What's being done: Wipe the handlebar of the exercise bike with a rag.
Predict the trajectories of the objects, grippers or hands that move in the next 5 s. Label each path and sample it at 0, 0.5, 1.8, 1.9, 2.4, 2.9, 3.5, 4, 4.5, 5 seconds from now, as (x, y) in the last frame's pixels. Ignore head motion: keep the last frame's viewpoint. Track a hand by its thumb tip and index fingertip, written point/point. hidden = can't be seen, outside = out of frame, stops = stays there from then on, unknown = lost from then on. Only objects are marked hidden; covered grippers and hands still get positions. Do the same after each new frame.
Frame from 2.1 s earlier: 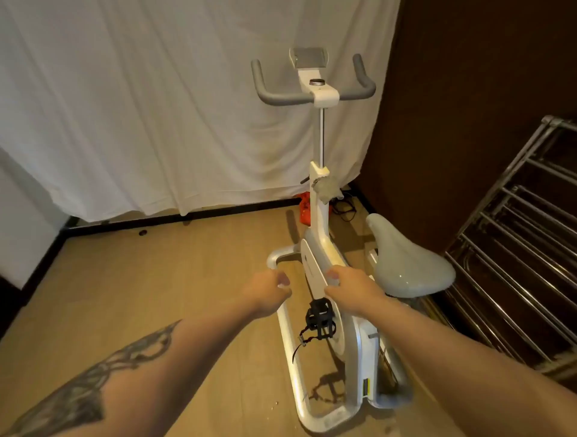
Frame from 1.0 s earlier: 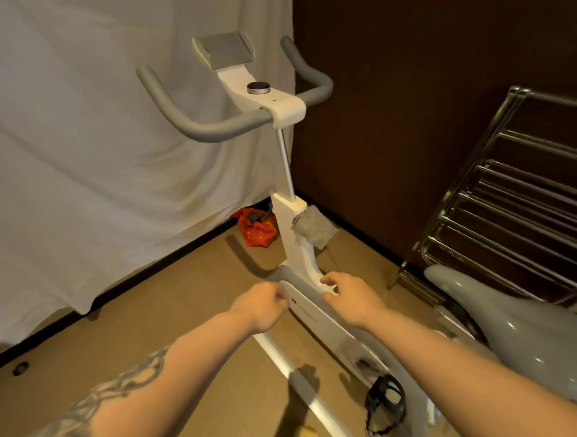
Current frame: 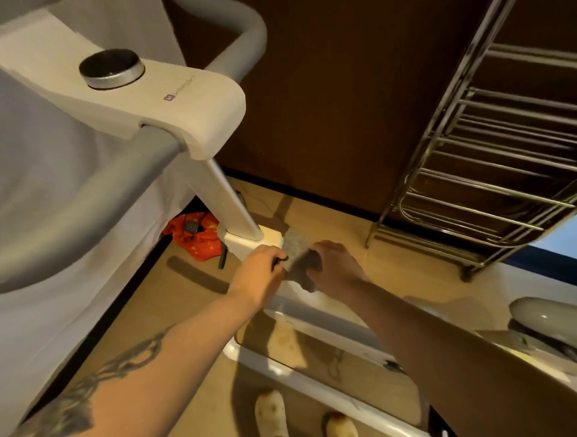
gray rag: (300, 261) (306, 261) (202, 231) (193, 205) (152, 136) (167, 225) (161, 232) (134, 273) (126, 286) (160, 242)
left hand: (279, 261)/(286, 253) (289, 268)/(298, 255) (109, 210)/(128, 176) (71, 197)/(93, 168) (67, 194)/(87, 173) (59, 230)/(92, 195) (76, 258)/(76, 202) (12, 296)/(15, 235) (16, 308)/(3, 234) outside/(19, 227)
right hand: (308, 268)/(305, 247) (319, 269)/(317, 252) (186, 171)/(196, 144) (182, 138)/(190, 103) (161, 139)/(107, 92) (174, 184)/(196, 172) (151, 192)/(161, 184) (117, 239)/(120, 226) (113, 264)/(118, 245) (136, 202)/(169, 195)

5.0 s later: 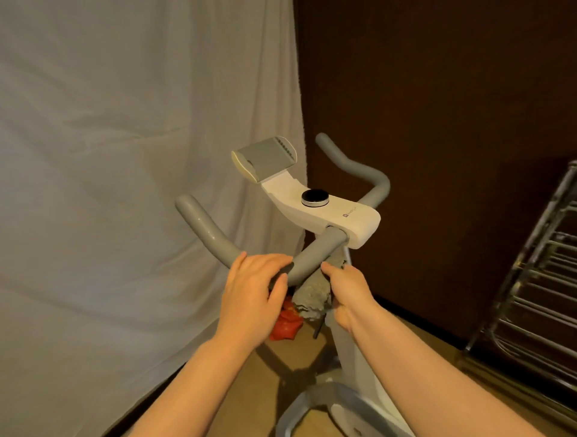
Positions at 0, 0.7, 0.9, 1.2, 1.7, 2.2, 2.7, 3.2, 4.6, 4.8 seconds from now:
gray rag: (315, 291) (322, 289) (321, 284) (318, 289) (323, 301) (312, 256) (316, 251) (289, 276) (252, 309) (260, 313)
left hand: (284, 273)/(294, 260) (295, 265)/(308, 255) (301, 265)/(310, 254) (300, 268)/(308, 255) (282, 273)/(287, 265) (275, 273)/(282, 261) (268, 269)/(280, 259) (248, 285)/(256, 258) (238, 285)/(252, 263) (240, 289)/(253, 266)
right hand: (318, 263)/(325, 265) (329, 254)/(333, 252) (331, 259)/(331, 257) (328, 262)/(334, 253) (323, 266)/(325, 266) (311, 255)/(316, 238) (315, 256)/(314, 239) (299, 282)/(288, 260) (262, 287)/(268, 289) (272, 288)/(279, 295)

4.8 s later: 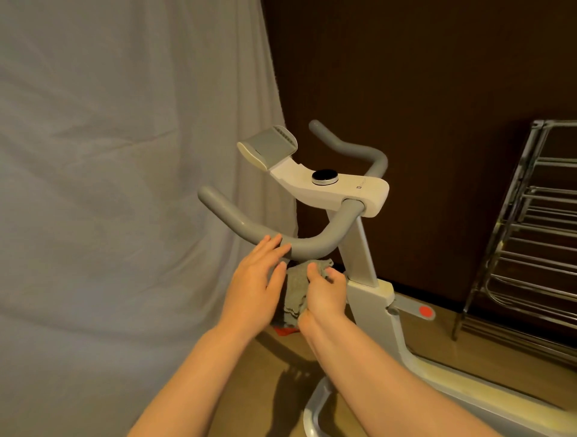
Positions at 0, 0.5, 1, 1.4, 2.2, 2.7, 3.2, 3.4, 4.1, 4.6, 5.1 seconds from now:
gray rag: (298, 287) (320, 245) (343, 213) (359, 196) (343, 209) (347, 208) (336, 220) (340, 213) (364, 198) (328, 226) (313, 239)
left hand: (283, 262)/(290, 240) (294, 244)/(301, 232) (310, 233)/(321, 227) (328, 220)/(332, 224) (326, 221)/(331, 225) (329, 226)/(328, 231) (329, 227)/(327, 231) (327, 231)/(327, 231) (326, 231)/(332, 229) (295, 249)/(289, 237) (290, 256)/(287, 237)
right hand: (306, 261)/(313, 268) (314, 246)/(314, 233) (349, 214)/(335, 210) (356, 201)/(352, 188) (352, 211)/(340, 199) (354, 209)/(343, 197) (344, 216)/(330, 200) (347, 216)/(339, 192) (366, 202)/(367, 182) (330, 224)/(318, 205) (314, 239)/(300, 222)

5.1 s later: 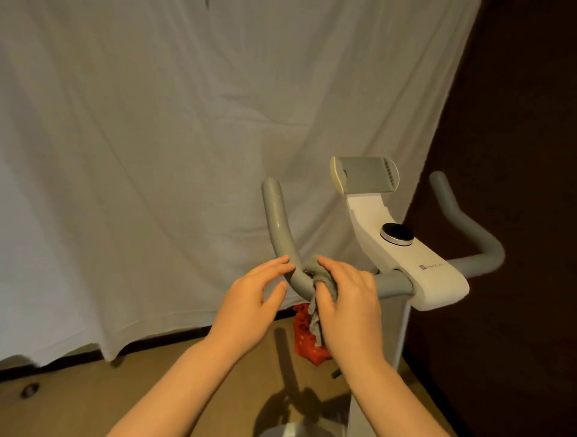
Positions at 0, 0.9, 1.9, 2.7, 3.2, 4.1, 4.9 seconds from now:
gray rag: (319, 281) (320, 270) (384, 276) (392, 287) (386, 267) (341, 274) (333, 302)
left hand: (286, 280)/(297, 262) (300, 264)/(309, 262) (335, 271)/(343, 272) (343, 280)/(345, 284) (340, 277)/(340, 284) (289, 262)/(303, 257) (296, 269)/(306, 266)
right hand: (320, 282)/(318, 257) (329, 266)/(325, 251) (384, 279)/(402, 258) (388, 289)/(403, 275) (385, 270)/(386, 252) (331, 274)/(349, 252) (336, 300)/(351, 303)

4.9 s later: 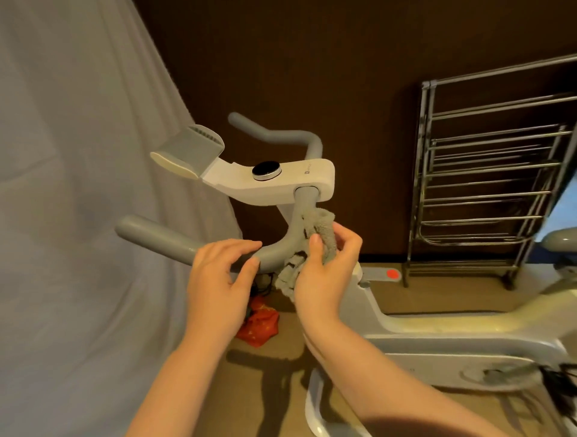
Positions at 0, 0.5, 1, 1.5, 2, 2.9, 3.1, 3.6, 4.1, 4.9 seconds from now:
gray rag: (311, 239) (304, 218) (283, 222) (298, 193) (306, 184) (312, 191) (298, 202) (268, 242) (305, 229) (319, 216)
left hand: (255, 257)/(262, 243) (277, 234)/(277, 237) (285, 235)/(289, 235) (295, 230)/(298, 226) (302, 227)/(299, 224) (304, 229)/(302, 221) (282, 235)/(280, 222) (244, 252)/(250, 240) (244, 254)/(249, 244) (247, 251)/(254, 245)
right hand: (310, 235)/(323, 223) (301, 218)/(301, 203) (286, 219)/(270, 210) (307, 198)/(293, 184) (313, 188)/(301, 173) (310, 190)/(307, 176) (298, 196)/(287, 184) (266, 242)/(256, 225) (304, 232)/(308, 210) (323, 214)/(327, 200)

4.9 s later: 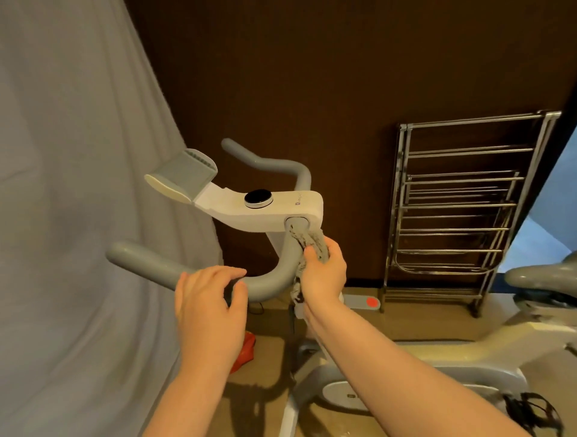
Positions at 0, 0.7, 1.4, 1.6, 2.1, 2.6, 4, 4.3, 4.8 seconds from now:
gray rag: (308, 247) (302, 227) (256, 272) (274, 265) (248, 283) (246, 286) (265, 259) (276, 257) (294, 244)
left hand: (240, 281)/(246, 275) (283, 260)/(287, 263) (256, 292)/(237, 277) (246, 293)/(224, 282) (242, 296)/(222, 283) (210, 313)/(211, 285) (240, 273)/(250, 262) (238, 273)/(252, 269) (244, 268)/(256, 265)
right hand: (313, 246)/(316, 232) (307, 232)/(307, 210) (267, 274)/(250, 267) (287, 271)/(268, 261) (264, 278)/(247, 274) (259, 283)/(241, 278) (274, 265)/(260, 254) (284, 265)/(276, 251) (293, 246)/(293, 231)

